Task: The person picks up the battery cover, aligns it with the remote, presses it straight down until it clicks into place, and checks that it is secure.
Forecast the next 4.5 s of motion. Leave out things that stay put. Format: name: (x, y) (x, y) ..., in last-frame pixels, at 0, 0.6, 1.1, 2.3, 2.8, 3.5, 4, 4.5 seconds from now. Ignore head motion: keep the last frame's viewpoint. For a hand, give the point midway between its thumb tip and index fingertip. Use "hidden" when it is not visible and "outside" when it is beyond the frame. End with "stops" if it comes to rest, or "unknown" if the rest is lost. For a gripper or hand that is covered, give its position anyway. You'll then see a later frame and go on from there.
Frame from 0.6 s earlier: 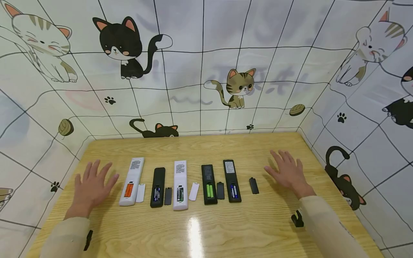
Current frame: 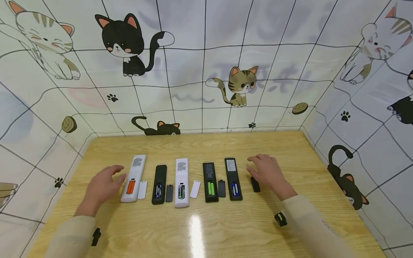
white remote with orange batteries: (134, 178) (134, 178) (134, 178) (134, 178) (133, 178) (141, 181) (165, 185) (188, 188)
white battery cover: (143, 190) (143, 190) (143, 190) (143, 190) (141, 191) (155, 194) (177, 196) (194, 197)
left hand: (127, 172) (130, 170) (133, 169) (137, 170) (137, 170) (144, 169) (169, 173) (191, 177)
right hand: (250, 164) (200, 174) (165, 185) (145, 188) (143, 187) (157, 189) (177, 191) (195, 193)

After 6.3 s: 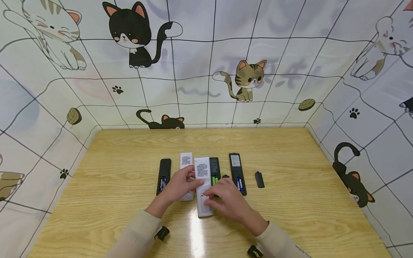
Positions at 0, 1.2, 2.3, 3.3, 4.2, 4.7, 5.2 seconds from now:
right hand: (207, 200) (210, 194) (209, 189) (209, 195) stops

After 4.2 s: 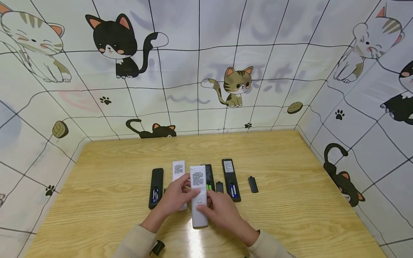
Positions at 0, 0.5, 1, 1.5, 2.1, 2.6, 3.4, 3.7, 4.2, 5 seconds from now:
white remote with orange batteries: (199, 196) (199, 196) (197, 196) (196, 197) (195, 196) (189, 190) (155, 182) (146, 182) (129, 185) (123, 186)
white battery cover: (200, 210) (199, 210) (198, 209) (197, 210) (197, 209) (190, 204) (156, 196) (148, 195) (128, 198) (119, 198)
left hand: (202, 185) (201, 184) (199, 184) (198, 185) (197, 184) (190, 178) (154, 167) (144, 167) (130, 170) (123, 173)
right hand: (203, 204) (202, 204) (201, 203) (199, 206) (202, 200) (207, 197) (214, 194) (215, 195) (216, 198) (209, 203)

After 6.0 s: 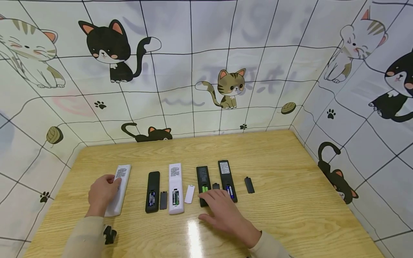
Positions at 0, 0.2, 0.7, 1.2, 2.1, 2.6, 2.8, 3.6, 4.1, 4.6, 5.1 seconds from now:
rounded black remote: (152, 192) (152, 192) (152, 192) (152, 192) (152, 192) (154, 189) (154, 190) (151, 187) (150, 185) (149, 183) (148, 182)
left hand: (118, 179) (117, 179) (115, 175) (127, 171) (155, 178) (155, 180) (155, 180) (153, 180) (151, 176) (149, 175) (147, 173)
right hand: (201, 206) (200, 206) (197, 206) (183, 208) (168, 207) (165, 201) (165, 200) (162, 199) (163, 199) (161, 198) (160, 198)

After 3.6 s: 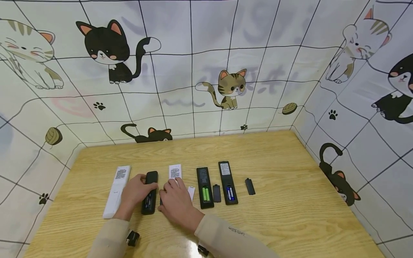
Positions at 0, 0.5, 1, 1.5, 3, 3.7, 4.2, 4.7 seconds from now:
rounded black remote: (150, 193) (149, 191) (147, 188) (145, 187) (169, 189) (192, 197) (199, 198) (199, 198)
black battery cover: (161, 201) (161, 201) (159, 203) (160, 203) (194, 202) (210, 207) (211, 209) (203, 210)
left hand: (153, 181) (151, 178) (149, 176) (147, 174) (172, 176) (195, 184) (202, 185) (202, 183)
right hand: (162, 201) (163, 201) (161, 200) (160, 200) (193, 198) (210, 204) (212, 206) (203, 208)

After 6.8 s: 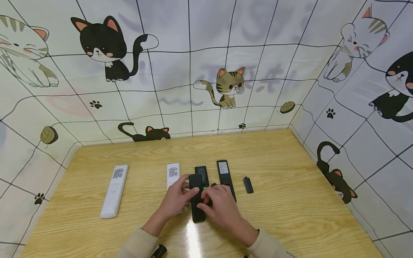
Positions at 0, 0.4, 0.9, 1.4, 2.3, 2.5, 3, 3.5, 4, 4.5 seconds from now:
rounded black remote: (197, 198) (197, 198) (197, 199) (197, 199) (196, 200) (197, 200) (197, 201) (196, 201) (194, 200) (184, 196)
black battery cover: (198, 211) (198, 212) (198, 212) (198, 212) (198, 213) (198, 213) (198, 213) (197, 214) (196, 213) (185, 210)
left hand: (198, 182) (200, 182) (200, 183) (199, 184) (199, 184) (199, 184) (200, 185) (199, 184) (197, 183) (185, 180)
right hand: (203, 203) (203, 196) (202, 196) (201, 195) (200, 198) (200, 199) (200, 200) (200, 199) (198, 197) (189, 196)

